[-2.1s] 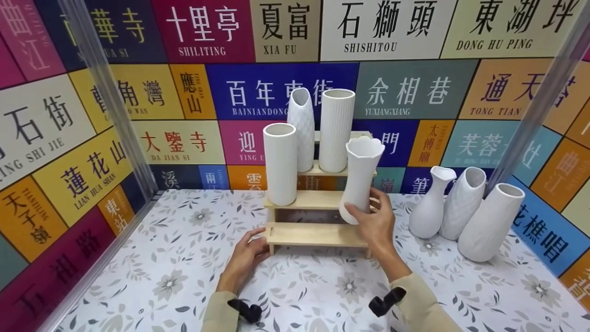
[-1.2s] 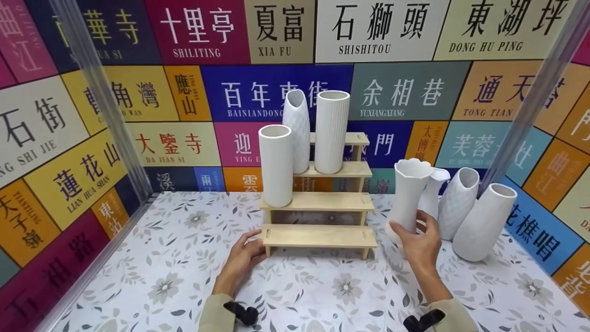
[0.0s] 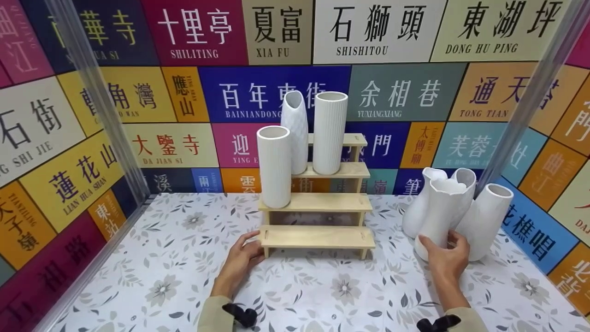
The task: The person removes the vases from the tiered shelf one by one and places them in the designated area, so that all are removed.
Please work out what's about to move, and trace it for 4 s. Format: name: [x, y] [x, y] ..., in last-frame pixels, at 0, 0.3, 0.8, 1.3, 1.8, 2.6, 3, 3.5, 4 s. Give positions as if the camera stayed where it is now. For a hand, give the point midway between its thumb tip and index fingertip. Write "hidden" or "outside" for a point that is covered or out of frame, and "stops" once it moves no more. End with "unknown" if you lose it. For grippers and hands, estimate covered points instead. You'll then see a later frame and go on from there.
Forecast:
white vase with scalloped rim: [440, 219] [444, 221] [450, 222] [452, 222] stops
right hand: [440, 229] [444, 232] [448, 234] [454, 227] stops

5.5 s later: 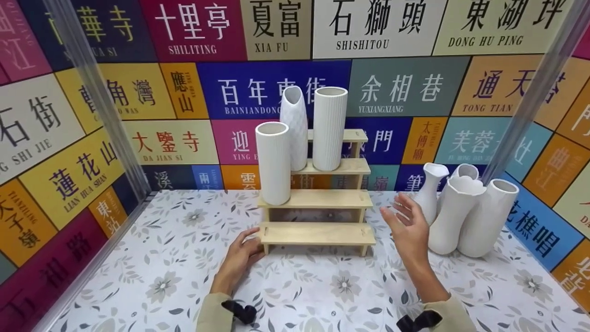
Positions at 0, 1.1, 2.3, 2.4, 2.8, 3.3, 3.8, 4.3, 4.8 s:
shorter white ribbed cylindrical vase: [274, 163] [274, 163] [275, 163] [274, 163] [274, 163] [276, 165] [289, 172] [315, 175] [341, 185]
right hand: [397, 196] [320, 178] [285, 175] [285, 176] [282, 175] [283, 177] [296, 184] [319, 188] [344, 199]

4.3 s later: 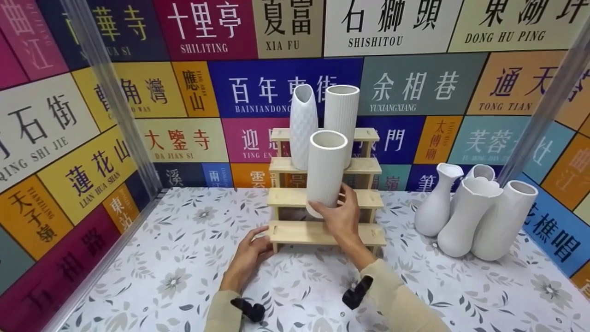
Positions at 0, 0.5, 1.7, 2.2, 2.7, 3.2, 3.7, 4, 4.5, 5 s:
shorter white ribbed cylindrical vase: [325, 174] [352, 184] [418, 207] [425, 218] [432, 218] [433, 219] stops
right hand: [329, 188] [355, 199] [421, 221] [427, 229] [431, 230] [439, 223] [441, 222] [442, 222] [449, 210] [430, 209]

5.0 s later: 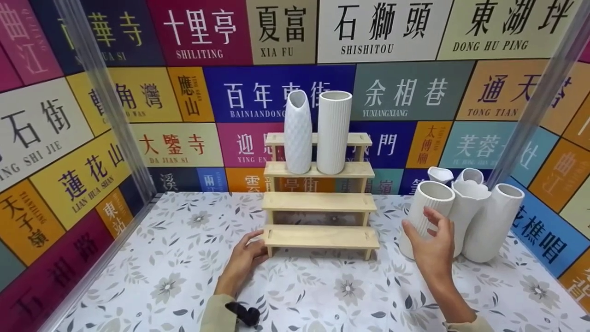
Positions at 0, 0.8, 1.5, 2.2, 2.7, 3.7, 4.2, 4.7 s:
taller white ribbed cylindrical vase: [334, 132] [334, 132] [334, 132] [334, 132] [334, 132] [339, 137] [345, 149] [363, 165]
right hand: [421, 212] [379, 193] [350, 153] [342, 138] [343, 139] [343, 147] [352, 158] [364, 176]

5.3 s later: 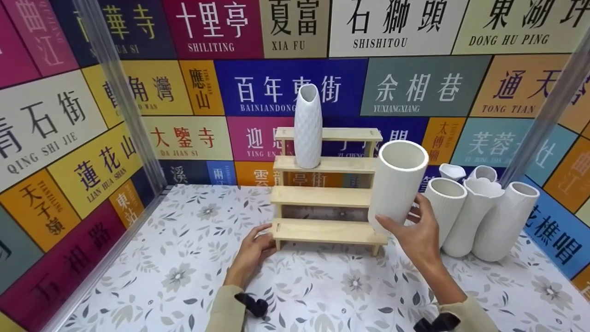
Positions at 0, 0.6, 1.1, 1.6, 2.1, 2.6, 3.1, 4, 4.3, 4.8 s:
taller white ribbed cylindrical vase: [396, 186] [430, 210] [455, 225] [483, 233] [501, 239] hidden hidden [501, 242] stops
right hand: [399, 200] [428, 219] [453, 232] [484, 239] [502, 247] unknown

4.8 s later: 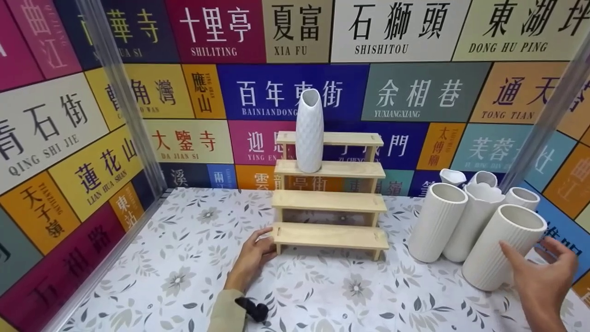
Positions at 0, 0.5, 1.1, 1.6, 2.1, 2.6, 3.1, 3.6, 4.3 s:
right hand: [535, 235] [522, 214] [441, 181] [388, 162] [357, 151] [336, 146] [326, 138] [316, 143] [316, 146]

